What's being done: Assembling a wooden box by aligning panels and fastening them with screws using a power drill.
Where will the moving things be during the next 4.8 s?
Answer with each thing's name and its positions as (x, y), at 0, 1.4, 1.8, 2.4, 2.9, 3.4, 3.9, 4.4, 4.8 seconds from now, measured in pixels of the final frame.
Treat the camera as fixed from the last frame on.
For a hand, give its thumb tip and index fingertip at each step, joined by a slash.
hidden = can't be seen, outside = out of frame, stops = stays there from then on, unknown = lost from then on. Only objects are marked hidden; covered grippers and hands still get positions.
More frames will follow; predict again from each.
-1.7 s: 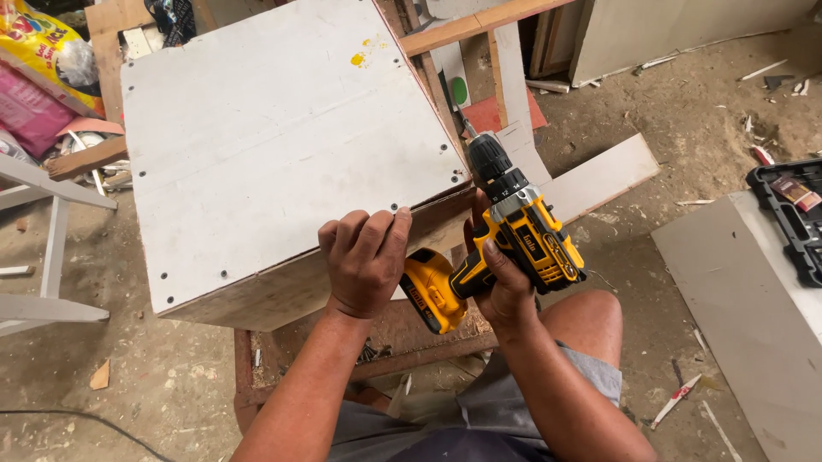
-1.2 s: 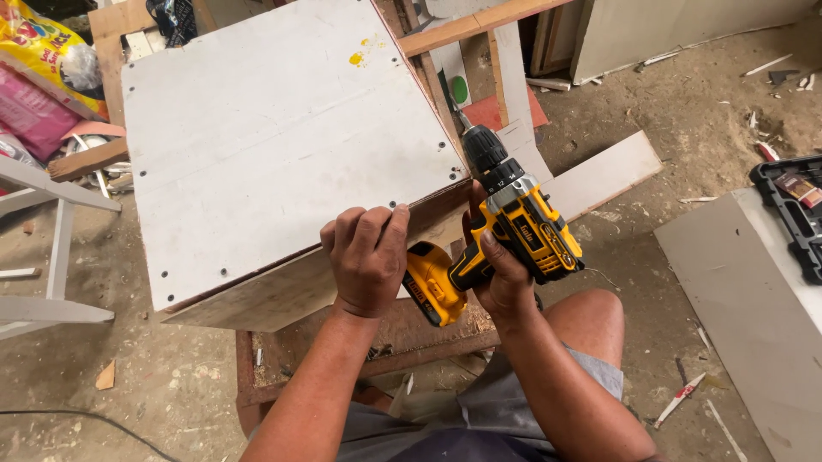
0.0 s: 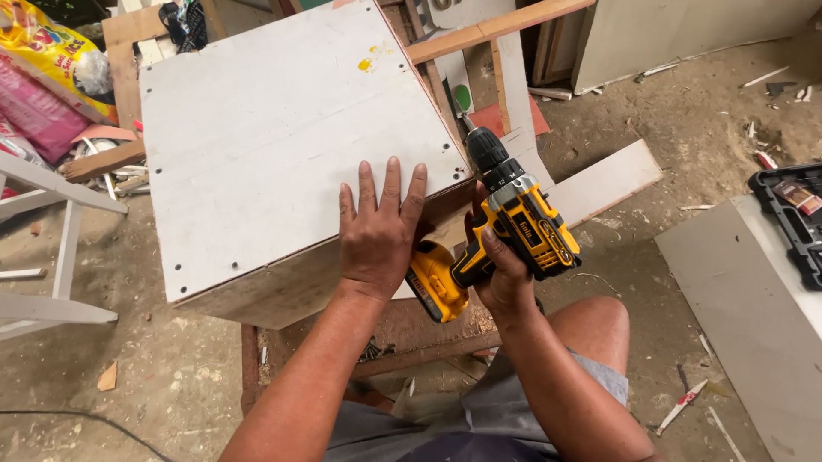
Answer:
yellow and black cordless drill: (514, 223) (534, 325) (548, 283) (519, 256) (533, 334) (517, 328) stops
white-topped wooden box: (298, 154) (307, 166) (330, 157) (339, 158) (326, 162) stops
left hand: (402, 206)/(423, 168) (437, 218)/(443, 182) (438, 222)/(444, 181) (442, 224)/(443, 184) (437, 224)/(442, 186) (438, 223)/(442, 185) (440, 224)/(431, 181) (442, 224)/(423, 177) (442, 222)/(423, 178)
right hand: (481, 226)/(495, 186) (512, 336)/(496, 322) (526, 289)/(512, 259) (501, 257)/(490, 233) (503, 340)/(491, 312) (488, 332)/(475, 334) stops

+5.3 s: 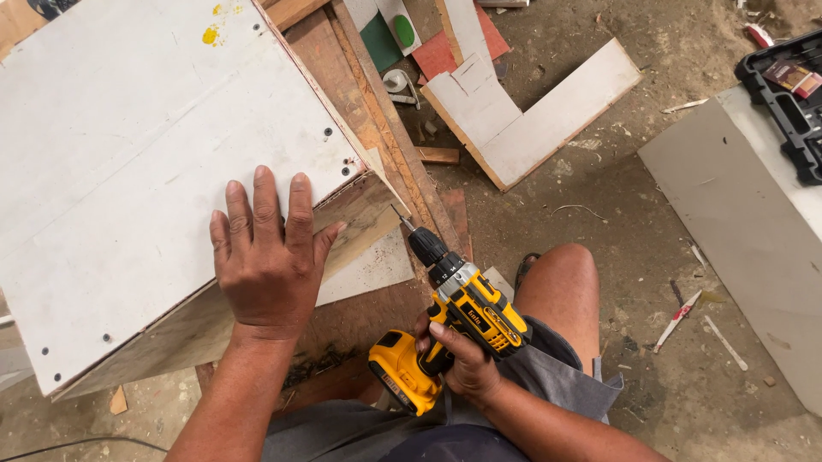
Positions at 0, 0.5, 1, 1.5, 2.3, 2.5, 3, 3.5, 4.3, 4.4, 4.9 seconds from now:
white-topped wooden box: (164, 187) (166, 186) (163, 186) (165, 185) (167, 182) (165, 183) (162, 185) (160, 185) (169, 173) stops
left hand: (347, 223)/(301, 177) (348, 221)/(302, 178) (346, 221)/(299, 177) (345, 221)/(299, 177) (344, 219)/(299, 177) (344, 218)/(298, 176) (343, 218)/(297, 176) (338, 218)/(297, 178) (349, 195)/(384, 172) (356, 183)/(374, 178) (375, 199)/(367, 189)
right hand: (433, 324)/(422, 326) (431, 325)/(422, 301) (421, 328)/(417, 310) (420, 329)/(416, 310) (418, 330)/(414, 312) (418, 328)/(415, 311) (418, 327)/(414, 309) (420, 326)/(417, 305) (419, 324)/(406, 294) stops

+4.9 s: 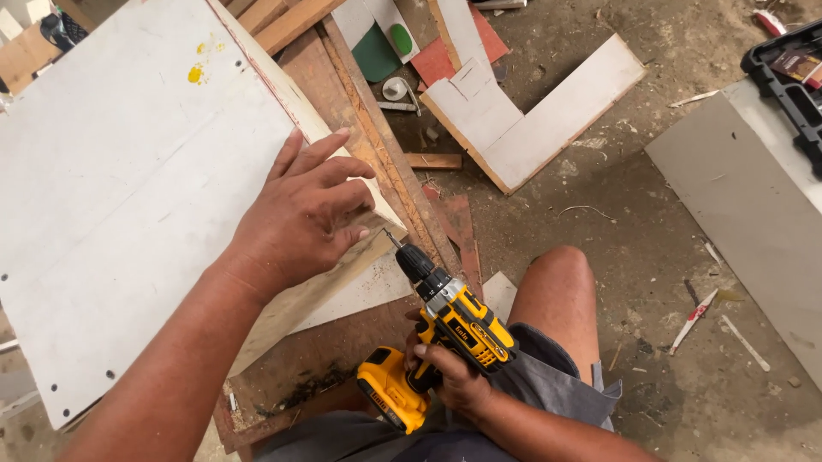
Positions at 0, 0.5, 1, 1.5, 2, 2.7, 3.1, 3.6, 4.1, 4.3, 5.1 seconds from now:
yellow and black cordless drill: (451, 329) (451, 331) (446, 331) (450, 331) (446, 332) (448, 336) (447, 328) (444, 325) (444, 319) (443, 316) (442, 311)
white-topped wooden box: (163, 218) (163, 218) (164, 218) (160, 221) (162, 219) (164, 213) (163, 205) (164, 196) (160, 195) (160, 194) (154, 199)
left hand: (369, 231)/(360, 222) (349, 214)/(348, 224) (365, 214)/(348, 221) (355, 211)/(347, 221) (356, 208)/(344, 221) (354, 205)/(348, 217) (347, 201)/(343, 209) (338, 191)/(354, 196) (326, 196)/(346, 199) (327, 195)/(346, 198) (337, 188)/(347, 203)
right hand: (419, 347)/(406, 316) (416, 347)/(404, 318) (412, 346)/(406, 327) (416, 345)/(408, 323) (412, 348)/(407, 329) (412, 350)/(409, 330) (412, 343)/(407, 323) (409, 338)/(405, 323) (409, 335)/(406, 320) (409, 332)/(406, 318) (409, 329)/(401, 291)

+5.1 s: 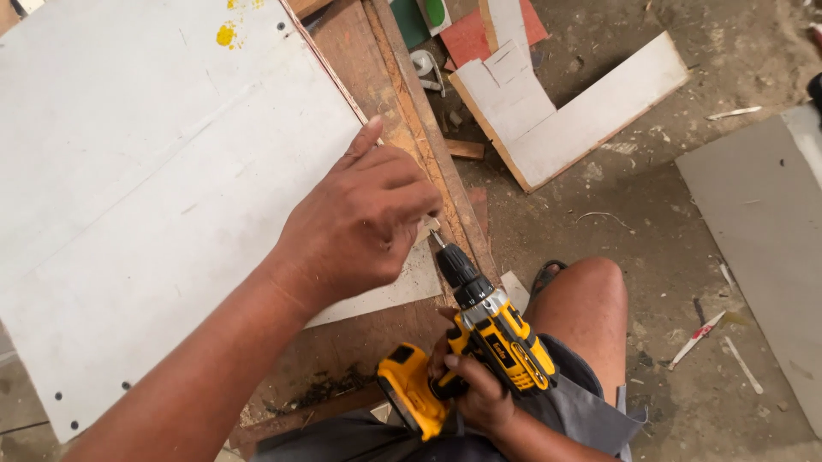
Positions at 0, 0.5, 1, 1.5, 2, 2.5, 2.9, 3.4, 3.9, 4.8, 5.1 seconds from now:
yellow and black cordless drill: (491, 344) (459, 325) (427, 317) (422, 323) stops
white-topped wooden box: (195, 208) (150, 280) (173, 218) (184, 219) (183, 214) (147, 251) (173, 224) (190, 196) (185, 209) (202, 188) (132, 118)
left hand: (406, 210)/(419, 231) (422, 273)/(441, 264) (186, 402)/(119, 415) (205, 379)/(197, 379) (220, 356)/(212, 363) (85, 456)/(16, 416) (95, 393)/(78, 356) (145, 355)/(161, 329) (130, 364)/(159, 337) outside outside
right hand: (450, 357)/(441, 312) (429, 338)/(417, 324) (411, 354)/(426, 324) (394, 231)/(416, 193) (345, 244)/(380, 207) (383, 230)/(404, 162) (385, 221)/(421, 154) (405, 221)/(413, 191) (413, 228)/(422, 184) (430, 242)/(432, 193) (395, 194)/(423, 134)

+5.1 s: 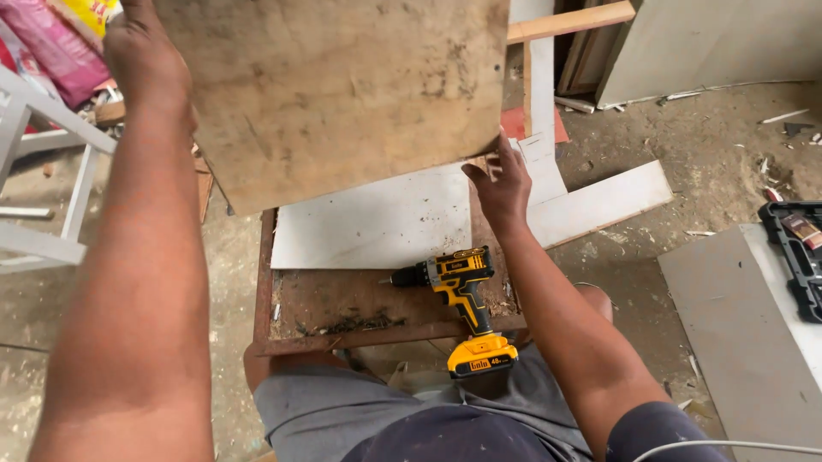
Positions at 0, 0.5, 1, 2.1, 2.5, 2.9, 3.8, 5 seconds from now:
white-topped wooden box: (334, 58) (328, 26) (309, 36) (319, 106) (302, 88) (296, 85) (293, 40) (328, 132)
left hand: outside/(157, 28) (161, 60)/outside outside (124, 138)/(141, 129) (87, 77)/(104, 79) (80, 65)/(107, 69) outside (200, 247)/(218, 239)
right hand: (467, 169)/(502, 129) (467, 109)/(487, 93) (458, 121)/(478, 92) (462, 184)/(466, 175) (465, 176)/(474, 154) (462, 178)/(474, 152) (459, 106)/(478, 67) (547, 36)/(501, 111)

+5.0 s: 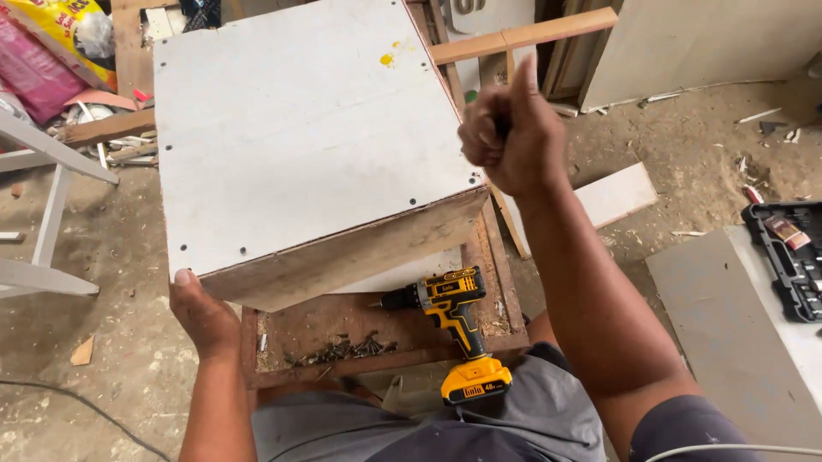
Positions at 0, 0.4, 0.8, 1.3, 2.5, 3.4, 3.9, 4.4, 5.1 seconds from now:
yellow and black cordless drill: (448, 302) (448, 302) (448, 302) (452, 297) (560, 309) (530, 293) (508, 297) (515, 307) (519, 309)
left hand: (180, 283)/(199, 272) (178, 269)/(162, 268) (432, 215)/(438, 197) (444, 199)/(451, 194) (497, 185)/(495, 161) (498, 186)/(498, 160) (496, 184)/(497, 165) (494, 189)/(497, 166) (493, 192)/(491, 172)
right hand: (537, 70)/(491, 144) (488, 100)/(462, 161) (575, 164)/(541, 179) (448, 316)/(459, 310) (540, 317)/(569, 308) (495, 304)/(486, 291) (470, 302)/(469, 295) (471, 314)/(474, 306) (477, 318)/(475, 298)

